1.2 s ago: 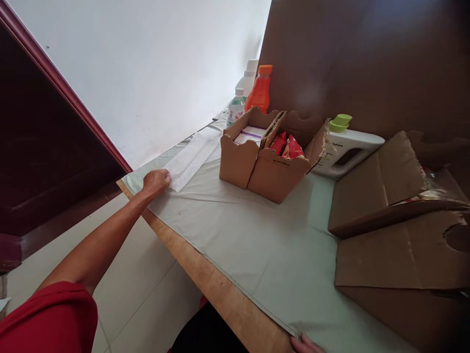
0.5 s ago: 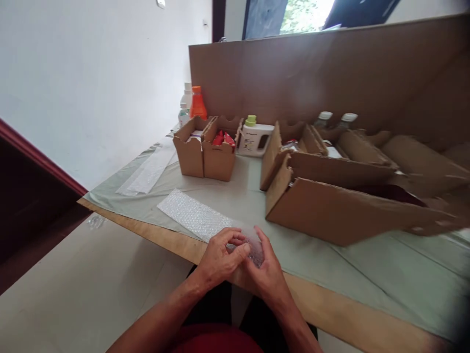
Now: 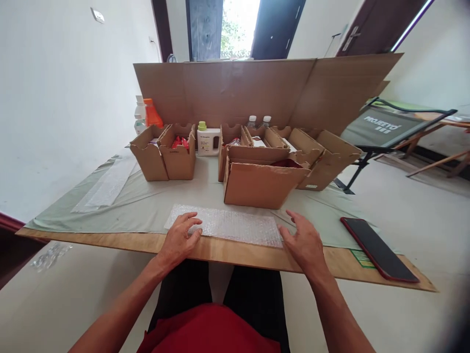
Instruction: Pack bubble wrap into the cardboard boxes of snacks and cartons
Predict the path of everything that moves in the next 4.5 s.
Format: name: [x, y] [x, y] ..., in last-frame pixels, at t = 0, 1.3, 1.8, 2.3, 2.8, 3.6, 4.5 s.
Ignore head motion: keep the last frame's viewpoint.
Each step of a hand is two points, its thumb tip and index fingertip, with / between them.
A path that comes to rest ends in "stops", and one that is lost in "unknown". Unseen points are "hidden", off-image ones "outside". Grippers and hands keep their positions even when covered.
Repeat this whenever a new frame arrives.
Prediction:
bubble wrap strip: [226, 226] [227, 237] [217, 238] [210, 213] [210, 214] [211, 230] [209, 282]
left hand: [199, 228]/[204, 225] [182, 206]/[178, 204] [185, 253]/[204, 235] [204, 216]/[201, 208] [201, 242]/[203, 225] [196, 241]/[200, 231] [207, 290]/[208, 269]
right hand: [277, 222]/[277, 210] [267, 242]/[266, 236] [234, 267]/[227, 261] [231, 247]/[224, 229] [219, 240]/[210, 238] [219, 244]/[214, 235] [229, 281]/[228, 256]

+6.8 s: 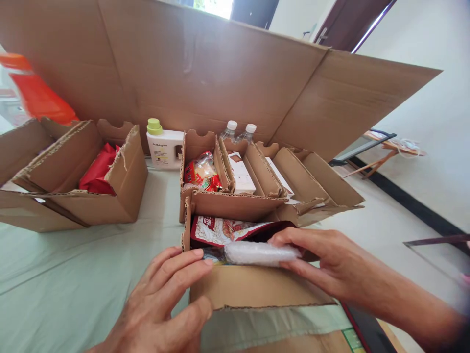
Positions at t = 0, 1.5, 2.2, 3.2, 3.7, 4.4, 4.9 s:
bubble wrap strip: [261, 254] [218, 251] [138, 170] stops
cardboard box with white and maroon snack pouches: [253, 255] [253, 255] [243, 251] [155, 264] [164, 240] [153, 207] [154, 183]
left hand: [178, 297]/[207, 311] [188, 303]/[210, 314] [198, 286]/[191, 258] [109, 303]/[107, 261] [114, 282]/[130, 241] [106, 237]/[130, 213] [143, 229]/[127, 210]
right hand: [280, 252]/[269, 253] [231, 252]/[235, 256] [275, 284]/[267, 253] [205, 309]/[213, 267] [183, 297]/[188, 281] [170, 256]/[178, 237] [173, 240]/[170, 230]

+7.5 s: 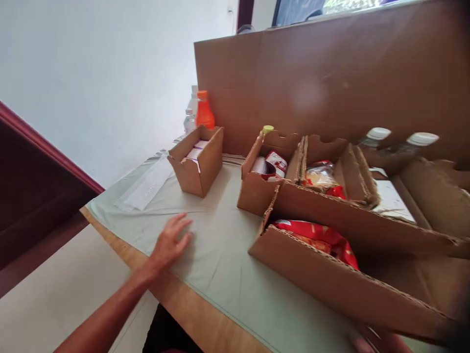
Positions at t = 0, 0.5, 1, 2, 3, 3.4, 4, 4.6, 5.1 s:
bubble wrap strip: [149, 183] [150, 178] [175, 251] [262, 313] [227, 310] [220, 294] [213, 254] [210, 267] [209, 269]
left hand: [186, 232]/[190, 221] [149, 197]/[145, 193] [216, 275]/[216, 282] [216, 269]/[213, 265] [206, 222]/[210, 203] outside/[206, 311] [198, 270]/[201, 248] [194, 301]/[204, 285] [197, 304]/[205, 285]

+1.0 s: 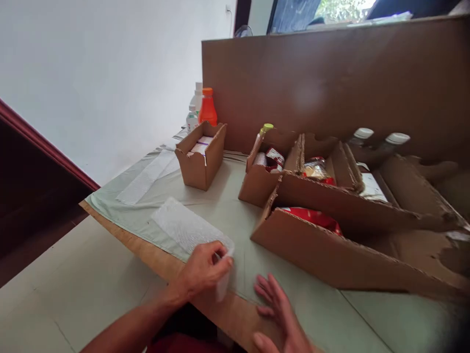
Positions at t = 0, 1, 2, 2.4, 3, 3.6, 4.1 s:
bubble wrap strip: [192, 235] [271, 286] [240, 287] [234, 272] [223, 239] [222, 250] [221, 252]
left hand: [227, 258]/[226, 264] [225, 253]/[220, 252] [214, 212]/[216, 195] [206, 345]/[220, 288] [207, 256]/[209, 236] [207, 282]/[215, 267] [210, 284]/[217, 267]
right hand: [253, 323]/[264, 274] [279, 322]/[271, 297] unknown

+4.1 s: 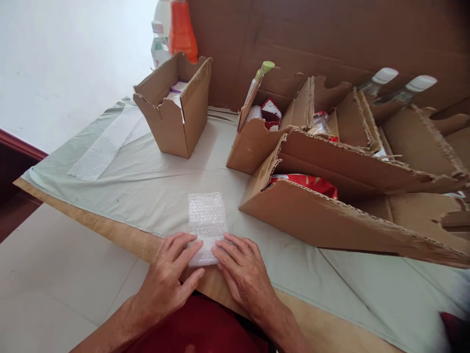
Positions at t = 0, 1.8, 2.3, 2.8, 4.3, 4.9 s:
bubble wrap strip: [207, 228] hidden hidden [233, 213] stops
cardboard box with red snack bags: [345, 198] [345, 198] [341, 207] [325, 203] [227, 196] [224, 173]
left hand: [196, 261]/[203, 244] [292, 205]/[326, 192] [280, 206]/[310, 207] [267, 205]/[251, 165] [199, 219]/[184, 191] [203, 218]/[195, 177]

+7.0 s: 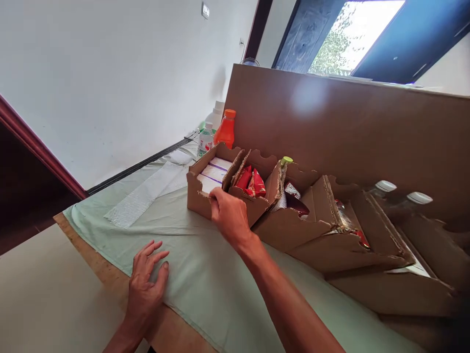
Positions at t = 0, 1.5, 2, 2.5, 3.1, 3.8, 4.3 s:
bubble wrap strip: [143, 195] [143, 195] [153, 189] [206, 271] outside outside outside
cardboard box with white and purple cartons: [213, 180] [380, 306] [366, 304] stops
left hand: [165, 262]/[169, 255] [215, 289]/[219, 269] [137, 212]/[131, 206] [236, 327]/[231, 337] outside [280, 339]/[269, 332] [243, 318]/[240, 317]
right hand: [212, 197]/[208, 199] outside/[344, 345] unknown

